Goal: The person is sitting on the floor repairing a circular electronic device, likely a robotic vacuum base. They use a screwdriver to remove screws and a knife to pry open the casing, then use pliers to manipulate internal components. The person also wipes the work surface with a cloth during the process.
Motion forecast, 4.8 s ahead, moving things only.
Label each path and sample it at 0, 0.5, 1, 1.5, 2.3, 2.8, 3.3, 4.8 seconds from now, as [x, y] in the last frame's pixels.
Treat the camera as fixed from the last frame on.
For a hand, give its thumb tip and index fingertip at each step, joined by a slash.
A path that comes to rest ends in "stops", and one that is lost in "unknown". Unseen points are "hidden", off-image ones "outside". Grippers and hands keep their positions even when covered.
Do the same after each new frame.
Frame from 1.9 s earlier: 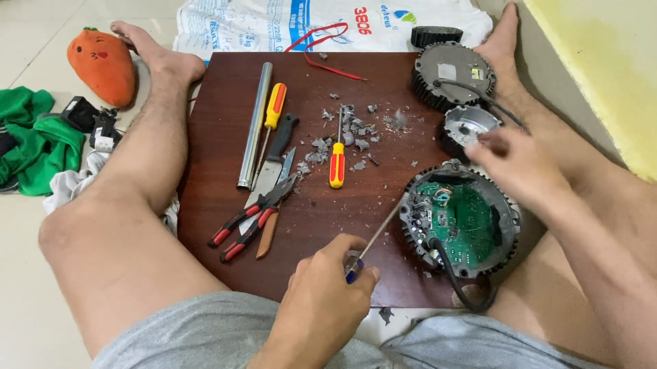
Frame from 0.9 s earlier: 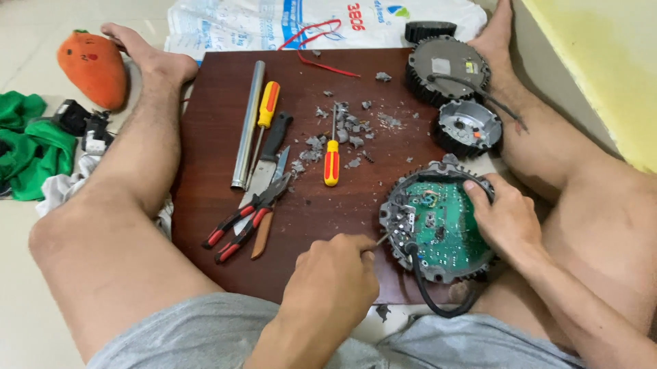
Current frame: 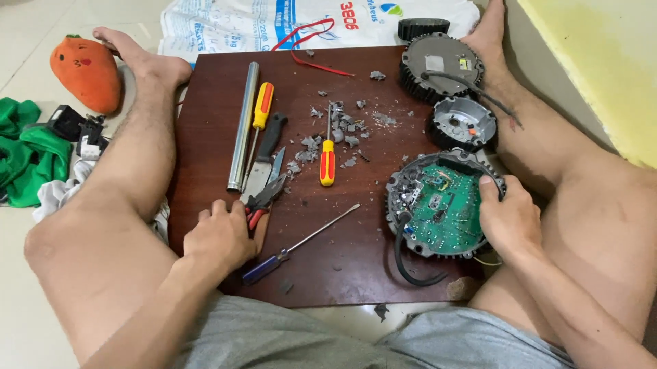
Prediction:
round finned housing with green circuit board: [445, 206] [422, 224] [410, 233] [408, 234] [387, 226] [389, 226] [375, 225] [399, 227]
red and black pliers: [257, 205] [336, 234] [355, 232] [348, 261] [323, 241] [337, 237] [338, 233] [301, 226]
left hand: [267, 217]/[239, 216] [321, 256]/[318, 241] [347, 253]/[326, 241] [352, 264]/[360, 267] [318, 261]/[322, 266] [333, 267]/[336, 266] [347, 259]/[324, 247] [300, 249]/[314, 217]
right hand: [488, 177]/[491, 190] [465, 213]/[481, 215] [433, 246]/[467, 230] [430, 249]/[463, 215] [427, 235]/[446, 208] [414, 249]/[445, 208] [378, 258]/[413, 216] [411, 178]/[408, 169]

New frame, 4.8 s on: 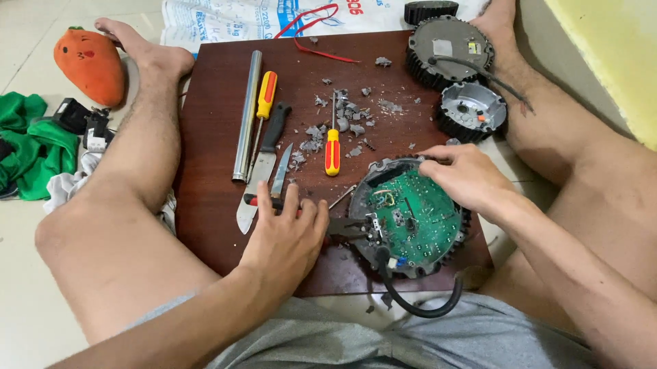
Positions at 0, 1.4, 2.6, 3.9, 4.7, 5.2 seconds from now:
round finned housing with green circuit board: [409, 216] [420, 225] [411, 220] [413, 216] [412, 221] [422, 223]
red and black pliers: [308, 216] [358, 251] [310, 229] [358, 258] [362, 259] [364, 260]
left hand: [308, 239]/[321, 207] [371, 242]/[373, 250] [334, 263]/[319, 222] [359, 284]/[356, 289] [345, 262]/[342, 237] [376, 244]/[385, 257]
right hand: [420, 166]/[417, 157] [467, 200]/[457, 176] [435, 173]/[426, 161] [440, 181]/[437, 154] [443, 186]/[439, 158] [470, 201]/[469, 176]

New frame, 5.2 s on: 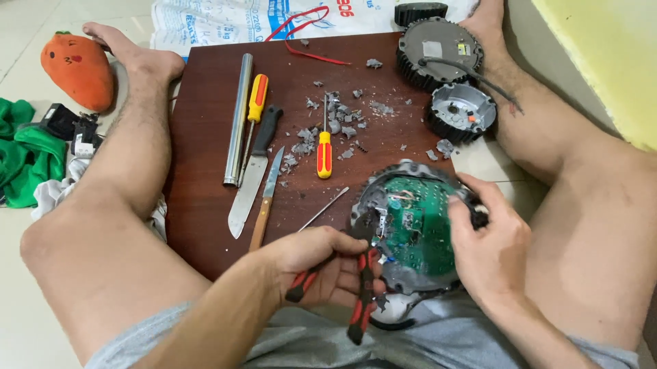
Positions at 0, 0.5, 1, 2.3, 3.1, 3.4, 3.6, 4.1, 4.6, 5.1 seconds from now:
round finned housing with green circuit board: [413, 225] [402, 200] [413, 202] [406, 206] [415, 205] [412, 205] [414, 204] [416, 203] [418, 200] [412, 199]
blue-handled screwdriver: [314, 217] [314, 217] [314, 217] [314, 217] [314, 217] [286, 230] [309, 245] [342, 227] [356, 215] hidden
red and black pliers: [354, 264] [350, 247] [350, 246] [331, 250] [246, 202] stops
left hand: [367, 247]/[375, 260] [372, 245]/[370, 251] [371, 250]/[368, 256] [327, 257]/[345, 272] [291, 224]/[281, 217] [286, 241]/[276, 235] [305, 255]/[316, 237] [309, 264]/[336, 228] [333, 254]/[352, 231] [408, 244]/[403, 244]
right hand: [458, 202]/[458, 177] [427, 175]/[453, 131] [441, 144]/[438, 159] [447, 182]/[442, 160] [456, 187]/[463, 176] [456, 186]/[459, 174] [455, 187]/[458, 175] [456, 189]/[461, 180] [455, 191]/[461, 184] [460, 192]/[461, 182]

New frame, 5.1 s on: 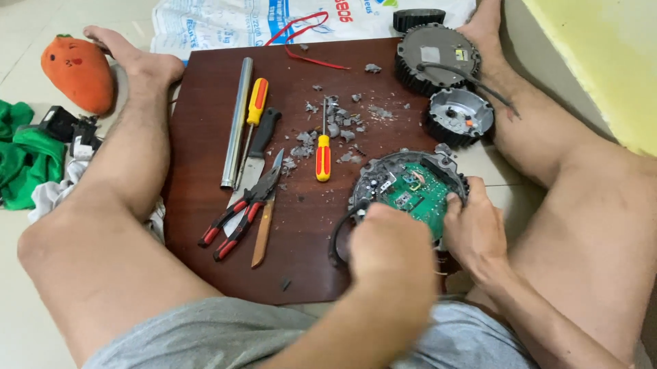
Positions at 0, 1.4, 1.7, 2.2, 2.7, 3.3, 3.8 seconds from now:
round finned housing with green circuit board: [410, 202] [396, 210] [409, 206] [413, 199] [413, 196] [401, 175] [413, 170]
left hand: [405, 246]/[400, 247] [332, 237]/[336, 241] [325, 261]/[340, 252] [308, 254]/[330, 247] [316, 228]/[323, 235] [342, 203]/[331, 207] [343, 231]/[354, 212]
right hand: [457, 195]/[457, 185] [429, 187]/[424, 165] [450, 188]/[450, 177] [443, 171]/[440, 153] [427, 156]/[445, 140] [441, 159]/[444, 137] [458, 171]/[467, 148]

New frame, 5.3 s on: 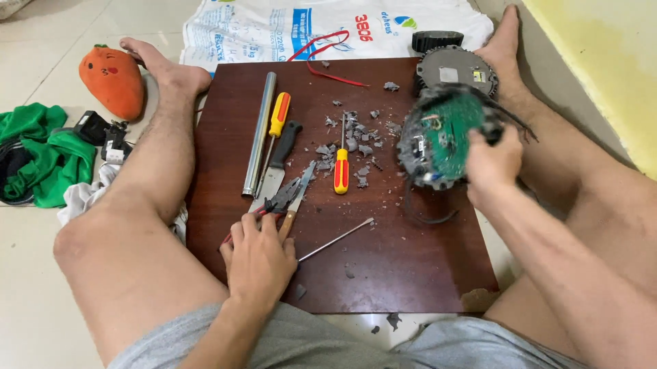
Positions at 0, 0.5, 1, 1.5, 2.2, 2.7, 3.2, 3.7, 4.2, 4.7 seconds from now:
round finned housing with green circuit board: [448, 138] [471, 216] [467, 216] [462, 217] [466, 217] [482, 201] stops
blue-handled screwdriver: [310, 254] [304, 228] [260, 217] [248, 237] stops
red and black pliers: [269, 208] [269, 214] [232, 201] [232, 193] stops
yellow and red screwdriver: [341, 165] [341, 165] [341, 165] [341, 165] [341, 165] [341, 165] [341, 162] [340, 158] [411, 85] [469, 115]
light grey cloth: [83, 198] [83, 198] [83, 198] [161, 230] [172, 222] [207, 189] [261, 140] [332, 243] [367, 173] [352, 63]
wooden-handled knife: [294, 207] [294, 207] [259, 206] [245, 202] stops
left hand: [290, 244]/[272, 229] [301, 249]/[294, 238] [258, 227]/[255, 224] [207, 186]/[173, 195] [113, 186]/[121, 190] unknown
right hand: [475, 133]/[486, 129] [505, 220]/[509, 213] [498, 232]/[504, 223] [493, 228]/[502, 224] [517, 208]/[541, 206] [431, 199]/[436, 181] [421, 208]/[424, 192] [360, 162]/[334, 165] [404, 107]/[418, 87] [455, 128]/[468, 115]

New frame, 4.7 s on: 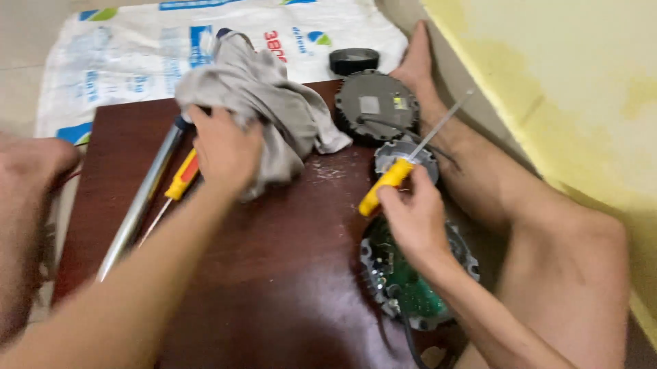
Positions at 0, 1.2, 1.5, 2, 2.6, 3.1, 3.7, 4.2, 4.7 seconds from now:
round finned housing with green circuit board: [416, 275] [416, 275] [416, 275] [416, 275] [416, 275] [409, 256] [391, 250] [380, 269] [365, 277]
yellow and red screwdriver: [395, 176] [388, 198] [377, 212] [329, 288] [235, 315] [253, 339] [333, 347] hidden hidden
light grey cloth: [259, 113] [208, 102] [239, 88] [280, 126] stops
left hand: [254, 125]/[230, 117] [183, 91]/[175, 81] [177, 50]/[191, 55] [325, 327]/[332, 323] [238, 338]/[234, 334] [261, 363]/[259, 350] outside/[342, 353] [329, 362]/[334, 348] outside/[321, 367]
right hand: [383, 190]/[395, 169] [379, 213]/[382, 207] [368, 235]/[369, 228] [318, 319]/[321, 310] [376, 315]/[336, 360] [441, 259]/[448, 254] [428, 239]/[436, 211] [423, 242]/[422, 217] [406, 243]/[400, 216]

